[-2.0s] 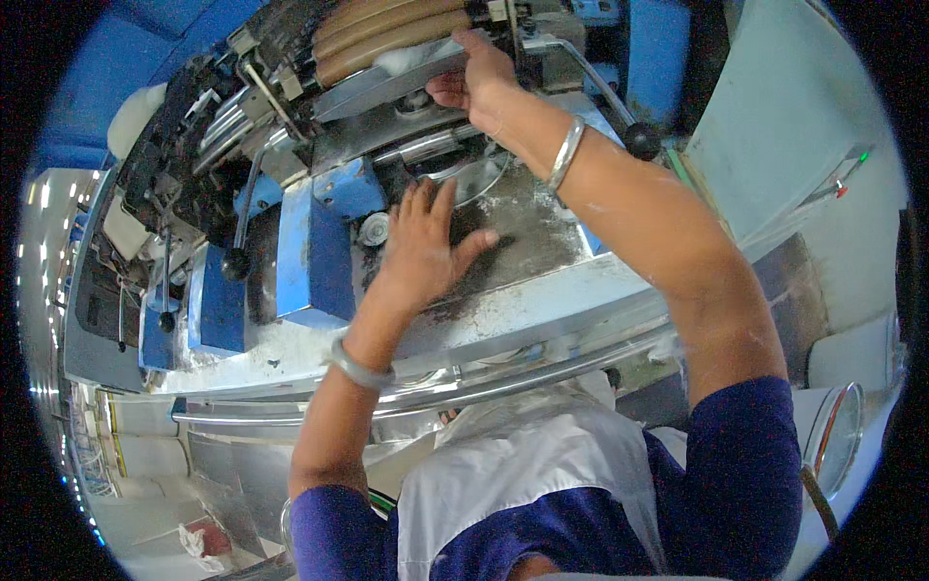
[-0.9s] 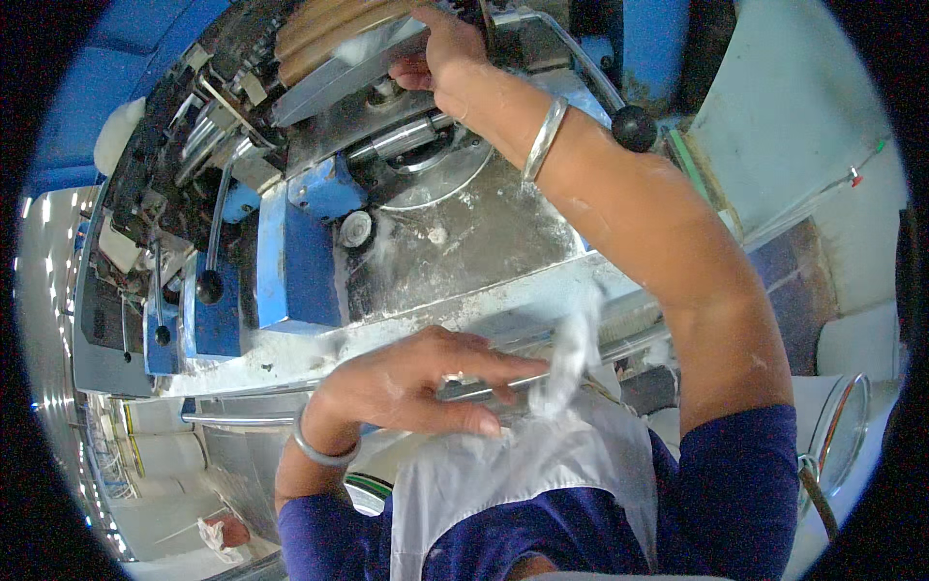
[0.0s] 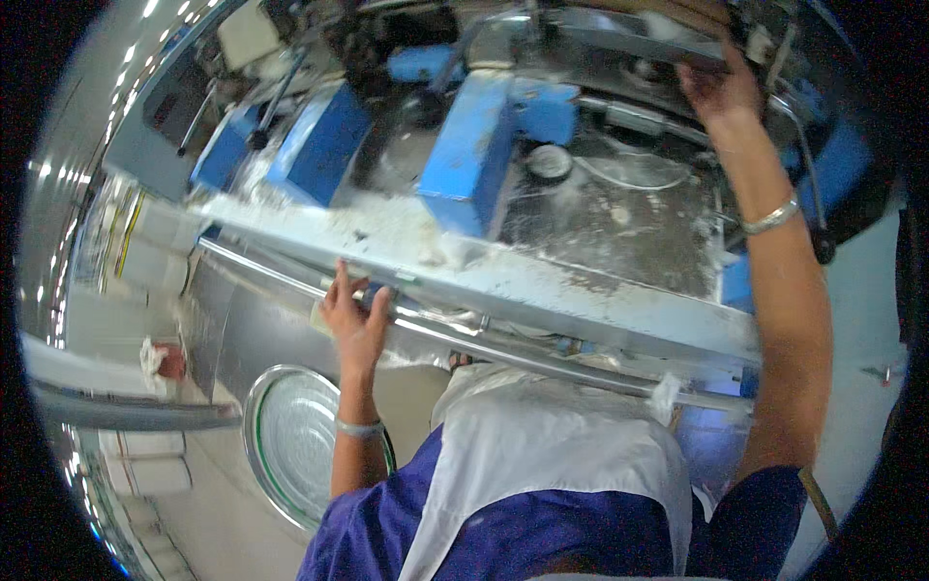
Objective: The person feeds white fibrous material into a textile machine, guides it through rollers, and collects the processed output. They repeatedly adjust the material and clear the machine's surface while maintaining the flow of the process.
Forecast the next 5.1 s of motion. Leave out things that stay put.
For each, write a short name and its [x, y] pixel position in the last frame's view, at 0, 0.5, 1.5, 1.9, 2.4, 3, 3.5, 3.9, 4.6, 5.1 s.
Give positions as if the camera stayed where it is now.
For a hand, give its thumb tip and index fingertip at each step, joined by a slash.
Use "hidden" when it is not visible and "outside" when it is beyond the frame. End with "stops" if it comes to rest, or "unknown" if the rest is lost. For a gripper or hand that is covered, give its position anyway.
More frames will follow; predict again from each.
metal fiber guide plate: [639, 41] [638, 40] [644, 47] [641, 51] [673, 51] [642, 262] [660, 259] [652, 282] [643, 238] [653, 262]
white cotton sliver: [660, 26] [660, 26] [660, 26] [660, 26] [667, 38] [641, 140] [637, 143] [636, 128] [791, 221] [720, 265]
left hand: [384, 296]/[343, 264] [373, 305]/[345, 267] [375, 315]/[348, 266] [380, 314]/[347, 265] [360, 297]/[338, 266] [587, 312]/[570, 242] [614, 272]/[572, 233] [616, 282]/[573, 236] [622, 218]/[596, 187] [649, 102]/[677, 144]
right hand: [720, 36]/[695, 41] [716, 43]/[694, 52] [709, 44]/[685, 56] [704, 43]/[683, 54] [749, 42]/[710, 48] [703, 240]/[665, 265] [713, 292]/[739, 265] [626, 264]/[610, 245] unknown

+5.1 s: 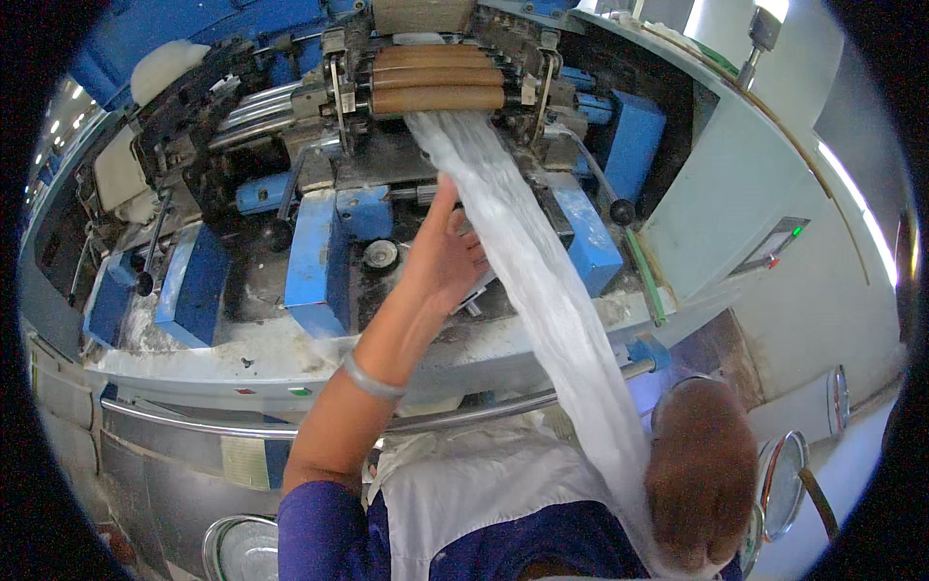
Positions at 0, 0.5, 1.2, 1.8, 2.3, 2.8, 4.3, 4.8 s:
white cotton sliver: [530, 269] [456, 234] [405, 171] [438, 177] [442, 179] [435, 121] [412, 140] [410, 146]
wad of white cotton fiber: hidden [511, 303] [570, 443] hidden hidden hidden hidden hidden
left hand: [443, 177]/[480, 200] [452, 174]/[472, 199] [407, 182]/[423, 195] [442, 192]/[487, 215] [415, 162]/[497, 184] [372, 63]/[400, 48] [414, 150]/[417, 155] [426, 157]/[427, 160]
right hand: [747, 525]/[715, 561] [544, 235]/[530, 207] [557, 438]/[554, 445] [541, 430]/[514, 433] [474, 229]/[466, 180] [415, 133]/[415, 78] [431, 135]/[433, 170] [414, 160]/[449, 140]

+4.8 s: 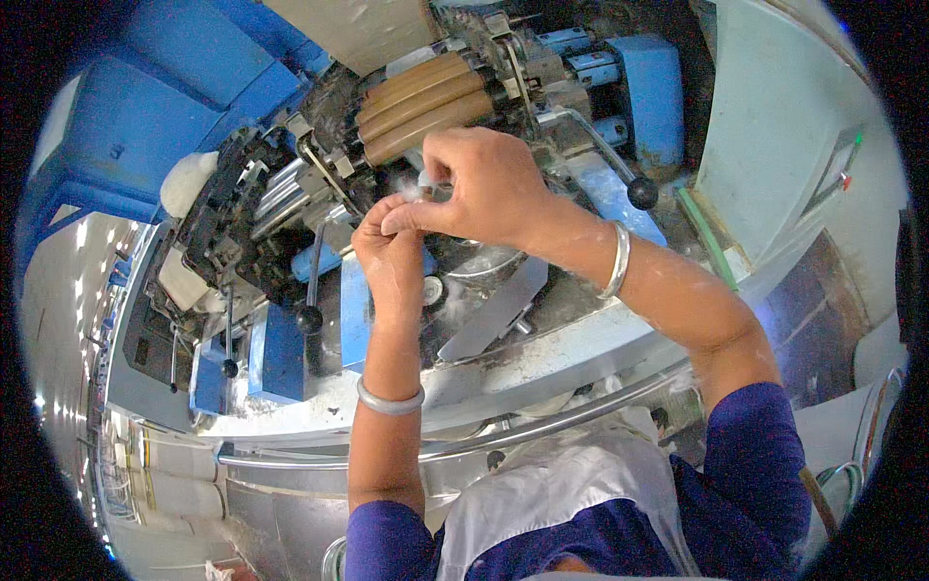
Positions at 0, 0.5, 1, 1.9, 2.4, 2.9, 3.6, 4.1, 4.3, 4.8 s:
metal fiber guide plate: [496, 312] [496, 312] [496, 312] [496, 312] [496, 312] [496, 312] [507, 299] [503, 304] [495, 296] [496, 288]
white cotton sliver: [415, 186] [429, 170] [441, 172] [443, 181] [441, 187] [455, 171] stops
left hand: [420, 201]/[424, 203] [429, 191]/[432, 187] [434, 192]/[476, 201] [423, 173]/[449, 170] [427, 186]/[452, 185] [462, 226]/[482, 227] [489, 326]/[469, 301] [477, 345]/[456, 309] [469, 324]/[452, 283] [399, 270]/[424, 265]
right hand: [399, 216]/[434, 177] [425, 182]/[447, 174] [464, 208]/[477, 212] [482, 242]/[497, 237] [459, 174]/[483, 186] [433, 161]/[439, 163] [432, 159]/[440, 167] [432, 162]/[438, 165] stops

